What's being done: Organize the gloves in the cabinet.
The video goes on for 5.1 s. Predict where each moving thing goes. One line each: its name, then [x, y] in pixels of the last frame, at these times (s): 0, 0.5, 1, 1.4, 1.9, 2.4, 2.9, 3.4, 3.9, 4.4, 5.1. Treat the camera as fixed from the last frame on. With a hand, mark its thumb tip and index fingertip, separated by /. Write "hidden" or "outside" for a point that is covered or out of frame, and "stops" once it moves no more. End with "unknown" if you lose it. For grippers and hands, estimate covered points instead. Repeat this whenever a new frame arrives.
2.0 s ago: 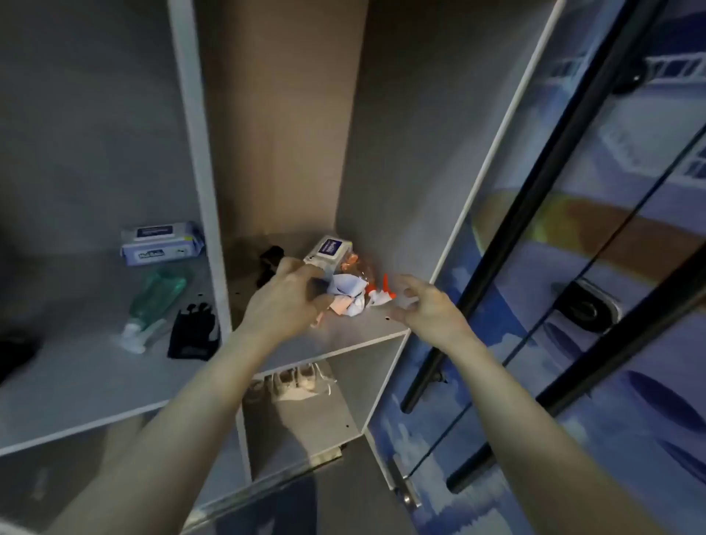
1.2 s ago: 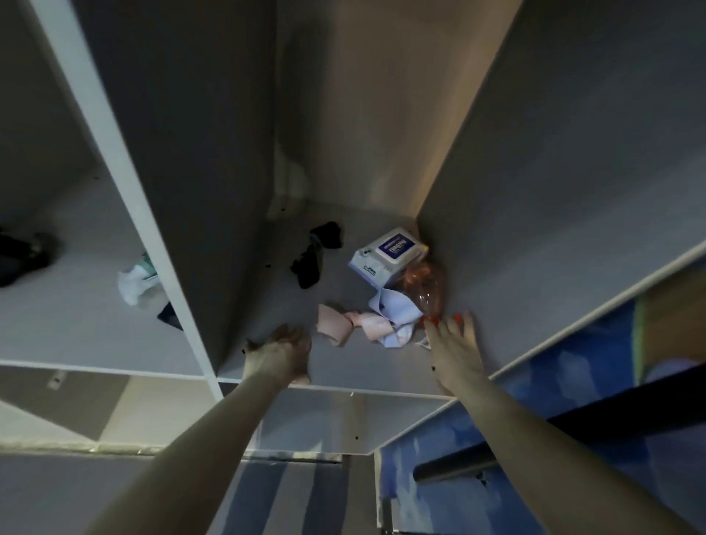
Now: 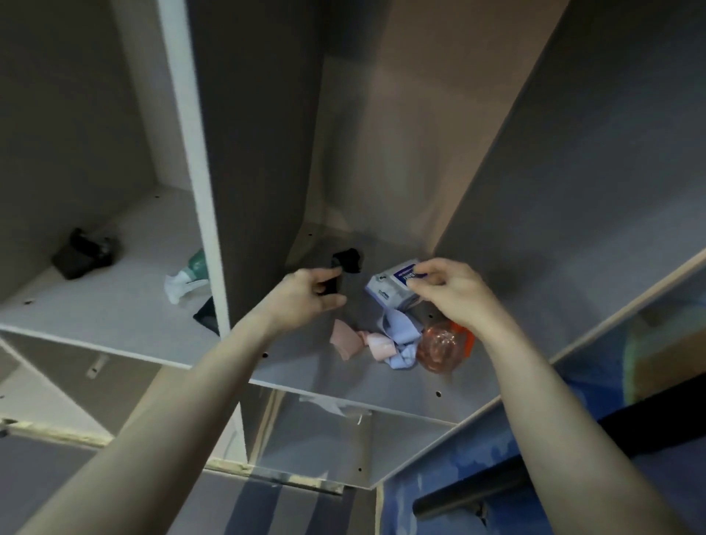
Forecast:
green spray bottle: [194, 270] [194, 270] [194, 270] [194, 270] [194, 270] [191, 226] [177, 256] [208, 253] [208, 253] hidden hidden
left hand: [343, 303]/[340, 270] outside outside [49, 316]/[67, 290] [62, 316]/[82, 303] [60, 321]/[81, 303] [53, 306]/[66, 290] outside outside outside outside
right hand: [409, 281]/[411, 273] [105, 314]/[149, 305] [97, 345]/[122, 293] [147, 318]/[155, 279] [176, 302]/[163, 273] [154, 232]/[155, 208] [153, 229]/[166, 192] outside outside outside outside

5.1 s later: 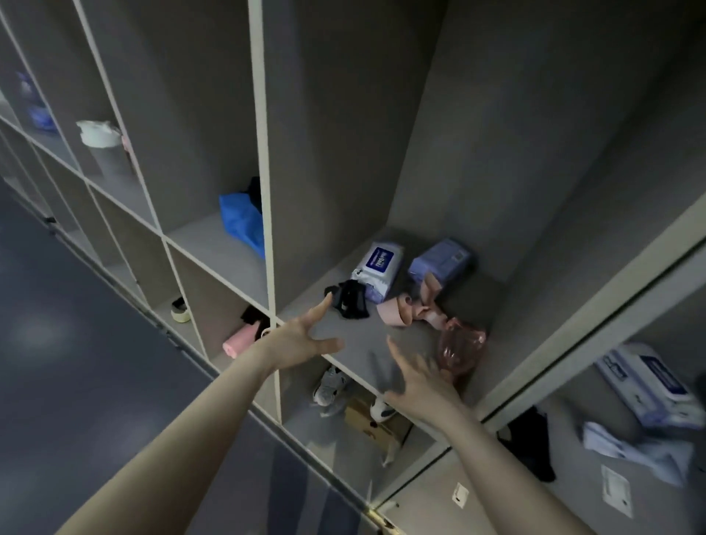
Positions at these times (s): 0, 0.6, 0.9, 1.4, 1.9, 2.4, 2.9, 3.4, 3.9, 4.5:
pink spray bottle with gray trigger: [460, 350] [460, 350] [458, 349] [452, 348] [454, 348] [440, 347] [451, 340] stops
left hand: [345, 344]/[333, 291] [328, 331]/[334, 309] [331, 331]/[329, 326] [324, 334]/[326, 332] [312, 334]/[333, 316] [315, 335]/[334, 317] [318, 284]/[327, 278] [355, 285]/[366, 276] [455, 373]/[473, 369] outside
right hand: [383, 390]/[390, 335] [414, 380]/[416, 343] [412, 388]/[416, 354] [473, 306]/[476, 309] [472, 293]/[473, 301] [416, 293]/[436, 276] [348, 328]/[368, 305] [364, 336]/[383, 312] [495, 414]/[496, 393] outside

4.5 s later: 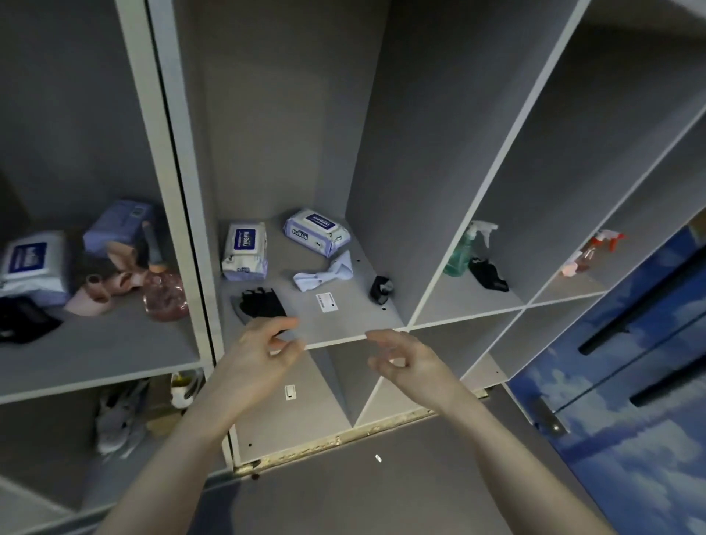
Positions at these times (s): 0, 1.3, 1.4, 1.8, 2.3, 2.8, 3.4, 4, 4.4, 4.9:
black and gray fingerless glove: [382, 289] [379, 287] [373, 276] [336, 225] [339, 212] [346, 222] [349, 227] [347, 228] [355, 222] [362, 228]
left hand: [303, 334]/[303, 313] [305, 248]/[293, 232] [313, 251]/[302, 236] [349, 220]/[347, 224] [340, 207]/[346, 209] [344, 215]/[355, 214] [352, 222]/[341, 221] [331, 199]/[332, 197] [363, 217]/[354, 210] [357, 214]/[353, 213]
right hand: [371, 359]/[364, 334] [374, 310]/[373, 295] [372, 300]/[366, 280] [355, 271]/[337, 247] [356, 210]/[346, 214] [362, 220]/[350, 216] [372, 200]/[348, 209] [362, 203]/[344, 208] [370, 192]/[357, 188] [366, 194]/[344, 200]

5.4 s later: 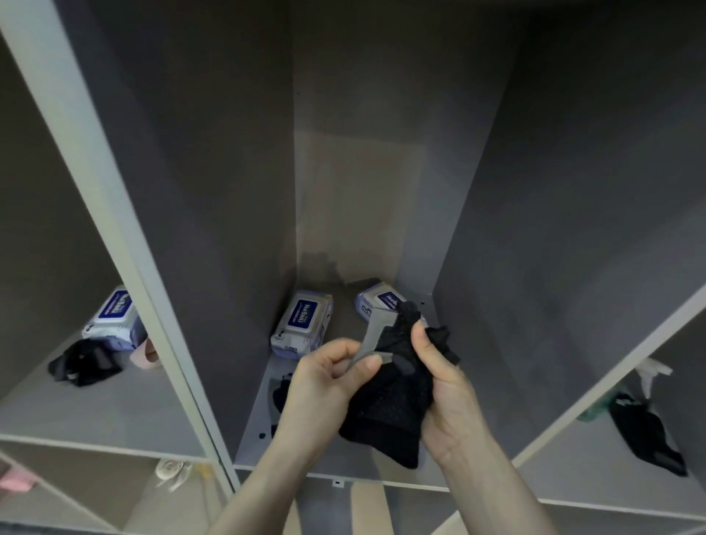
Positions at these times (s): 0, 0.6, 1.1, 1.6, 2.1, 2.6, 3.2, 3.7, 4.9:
black and gray fingerless glove: [394, 386] [370, 407] [369, 422] [380, 403] [388, 431] [404, 437] [389, 425] [408, 379] [354, 440]
black and gray fingerless glove: [281, 395] [281, 395] [287, 407] [313, 326] [386, 366] [373, 377] [356, 359] [344, 356] [347, 415]
left hand: [378, 361]/[384, 362] [308, 405]/[305, 380] [287, 442]/[288, 428] [312, 345]/[317, 340] [358, 346]/[343, 314] [346, 353]/[332, 297] [398, 358]/[399, 348] [350, 345]/[361, 338] [329, 423]/[321, 366]
right hand: [410, 326]/[378, 327] [368, 399]/[366, 388] [381, 400]/[387, 348] [397, 378]/[386, 354] [399, 355]/[386, 342] [406, 376]/[410, 336] [382, 379]/[379, 339] [419, 395]/[420, 319] [360, 427]/[367, 369]

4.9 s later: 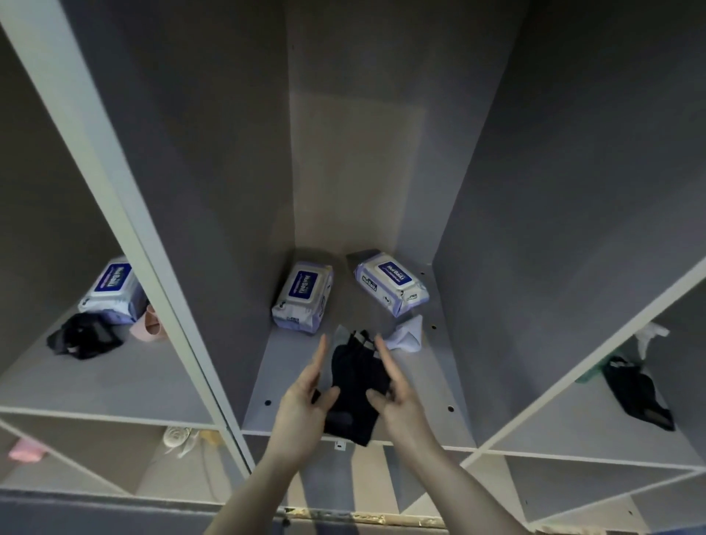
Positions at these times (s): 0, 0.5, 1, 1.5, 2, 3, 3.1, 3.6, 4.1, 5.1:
black and gray fingerless glove: [362, 403] [295, 415] [289, 399] [253, 408] [253, 408] hidden hidden hidden hidden hidden
black and gray fingerless glove: [355, 378] [292, 398] [286, 383] [264, 403] stops
bundle of black and gray gloves: [84, 335] [84, 335] [84, 335] [84, 335] [84, 335] [84, 335] [84, 335] [59, 322] [38, 308] outside
left hand: [336, 388]/[327, 332] [287, 409]/[284, 379] [290, 422]/[291, 387] [236, 402]/[236, 384] outside [11, 409]/[46, 368] [10, 409]/[48, 368] [35, 320]/[32, 308] outside outside
right hand: [366, 391]/[373, 335] [322, 420]/[312, 375] [305, 421]/[294, 389] [272, 402]/[257, 378] [135, 453]/[115, 426] [56, 383]/[72, 359] [61, 374]/[87, 354] [11, 371]/outside [12, 290]/outside [2, 281]/outside

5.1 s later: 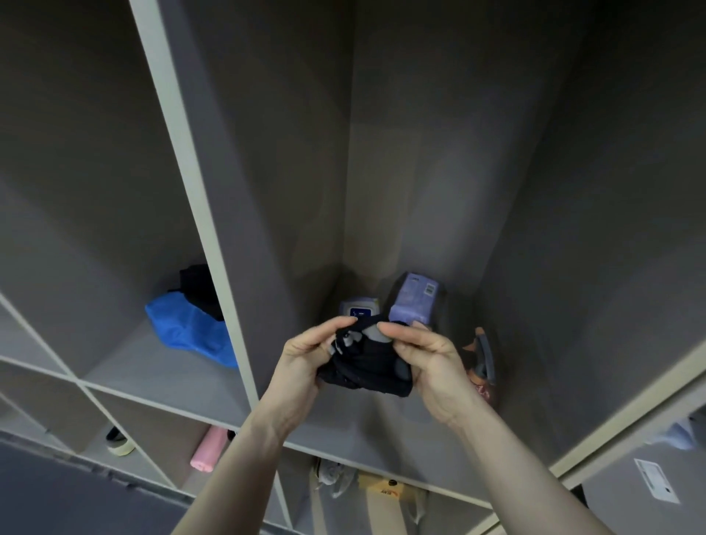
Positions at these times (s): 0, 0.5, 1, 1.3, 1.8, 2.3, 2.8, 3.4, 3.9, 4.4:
bundle of black and gray gloves: [365, 356] [376, 353] [371, 356] [376, 357] [383, 352] [396, 337] [366, 336] [372, 344] [364, 355] [371, 344]
left hand: [345, 344]/[359, 321] [367, 338]/[367, 308] [347, 329]/[359, 306] [368, 341]/[364, 333] [354, 330]/[358, 312] [389, 330]/[384, 308] [350, 325]/[360, 333] [353, 316]/[346, 287] [353, 323]/[356, 337] [372, 344]/[365, 330]
right hand: [391, 345]/[381, 332] [382, 349]/[377, 315] [380, 363]/[378, 329] [382, 356]/[389, 330] [399, 347]/[407, 319] [398, 341]/[419, 290] [392, 336]/[410, 292] [393, 330]/[391, 314] [388, 331]/[379, 338] [394, 314]/[375, 316]

